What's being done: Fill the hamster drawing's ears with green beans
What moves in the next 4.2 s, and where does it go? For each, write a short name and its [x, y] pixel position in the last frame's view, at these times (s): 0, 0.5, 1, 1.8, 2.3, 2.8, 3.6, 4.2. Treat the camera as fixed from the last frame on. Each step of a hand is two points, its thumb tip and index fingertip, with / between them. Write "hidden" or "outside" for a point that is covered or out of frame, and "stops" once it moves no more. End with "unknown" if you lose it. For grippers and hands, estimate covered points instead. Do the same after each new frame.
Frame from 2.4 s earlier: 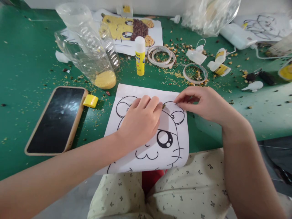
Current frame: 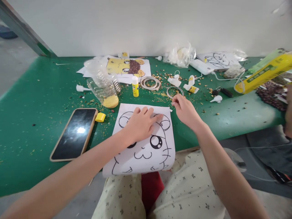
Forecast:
left hand: [152, 123]/[162, 115] [151, 122]/[156, 112] [151, 119]/[156, 112] [151, 120]/[155, 112] [150, 117]/[154, 106] [150, 118]/[153, 103] stops
right hand: [175, 104]/[174, 104] [173, 98]/[171, 99] [179, 96]/[177, 96] [173, 104]/[173, 107] [158, 113]/[158, 115] [158, 114]/[157, 116] [156, 112]/[157, 113] [155, 111]/[157, 113]

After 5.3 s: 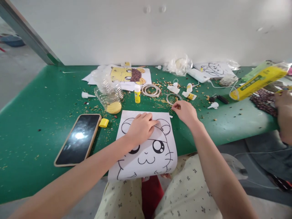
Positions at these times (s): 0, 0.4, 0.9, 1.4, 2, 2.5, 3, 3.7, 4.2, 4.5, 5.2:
left hand: [153, 125]/[159, 123] [153, 125]/[157, 121] [152, 123]/[156, 119] [152, 123]/[156, 118] [153, 123]/[155, 120] [152, 124]/[155, 124] [151, 124]/[155, 124] [151, 125]/[156, 124] [151, 124]/[156, 123] stops
right hand: [174, 108]/[173, 110] [169, 109]/[168, 111] [159, 119]/[160, 121] [160, 119]/[161, 121] [161, 119]/[160, 118] [160, 119]/[160, 119] [160, 120]/[161, 120] [159, 119]/[159, 120] [159, 119]/[159, 120] [176, 104]/[176, 105] [174, 106]/[173, 107]

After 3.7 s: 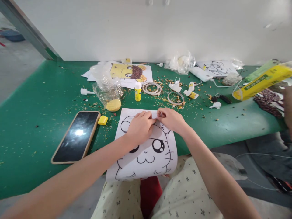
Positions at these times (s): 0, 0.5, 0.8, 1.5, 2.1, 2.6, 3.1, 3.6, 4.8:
left hand: [151, 124]/[156, 123] [151, 123]/[156, 122] [151, 123]/[158, 120] [150, 124]/[157, 121] [150, 121]/[158, 113] [150, 121]/[157, 115] [151, 122]/[157, 115] [150, 122]/[157, 116] [152, 122]/[156, 121]
right hand: [159, 118]/[159, 118] [159, 118]/[159, 119] [177, 102]/[178, 104] [175, 105]/[174, 106] [172, 105]/[171, 108] [162, 116]/[161, 119] [162, 116]/[162, 120] [161, 116]/[161, 120] [162, 119]/[161, 121]

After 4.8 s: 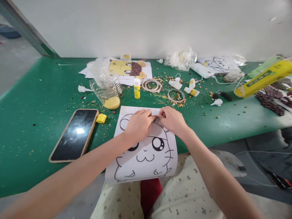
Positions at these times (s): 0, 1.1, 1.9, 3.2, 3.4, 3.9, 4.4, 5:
left hand: [151, 120]/[156, 119] [152, 123]/[159, 118] [150, 117]/[157, 113] [154, 128]/[154, 118] [154, 128]/[154, 120] [152, 126]/[152, 117] [151, 122]/[150, 112] [71, 137]/[43, 123]
right hand: [161, 117]/[161, 119] [163, 113]/[162, 115] [162, 115]/[161, 112] [164, 121]/[163, 120] [164, 122]/[163, 121] [162, 120]/[161, 120] [167, 118]/[164, 113] [162, 119]/[158, 114]

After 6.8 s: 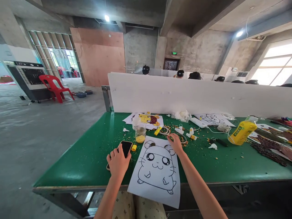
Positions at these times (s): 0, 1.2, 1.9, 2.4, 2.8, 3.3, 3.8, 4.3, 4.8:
hamster line drawing on white paper: [156, 170] [164, 169] [164, 169] [164, 169] [164, 169] [164, 169] [164, 169] [162, 167] [154, 167]
smartphone in a tan case: [121, 153] [161, 146] [154, 146] [155, 146] [156, 146] [155, 146] [151, 144] [117, 146] [116, 148]
left hand: [127, 152]/[121, 145] [165, 154]/[156, 137] [149, 143]/[150, 141] [150, 143]/[152, 141] [151, 143]/[152, 142] [151, 143]/[152, 141] [145, 142]/[147, 140] [115, 140]/[115, 142] [118, 142]/[117, 140]
right hand: [167, 137]/[168, 134] [169, 132]/[159, 132] [157, 150]/[155, 132] [157, 142]/[156, 134] [160, 137]/[159, 134] [167, 133]/[164, 134] [168, 132]/[164, 134] [154, 160]/[149, 145] [146, 158]/[145, 142]

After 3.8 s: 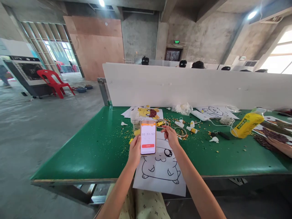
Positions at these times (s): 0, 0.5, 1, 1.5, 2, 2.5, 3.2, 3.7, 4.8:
hamster line drawing on white paper: [161, 162] [159, 161] [151, 161] [150, 161] [148, 162] [148, 162] [147, 162] [145, 170] [145, 161]
smartphone in a tan case: [148, 138] [112, 141] stops
left hand: [142, 136]/[144, 134] [109, 134]/[110, 136] [115, 136]/[113, 134] [120, 139]/[113, 130] [121, 138]/[114, 128] [129, 138]/[133, 136] [148, 156]/[153, 147] [155, 157]/[156, 150] [152, 155]/[157, 150]
right hand: [166, 125]/[162, 127] [151, 154]/[147, 139] [143, 152]/[143, 136] [141, 151]/[142, 136] [155, 129]/[156, 127] [172, 128]/[169, 128] [166, 127]/[165, 128] [159, 142]/[157, 141] [161, 143]/[158, 141]

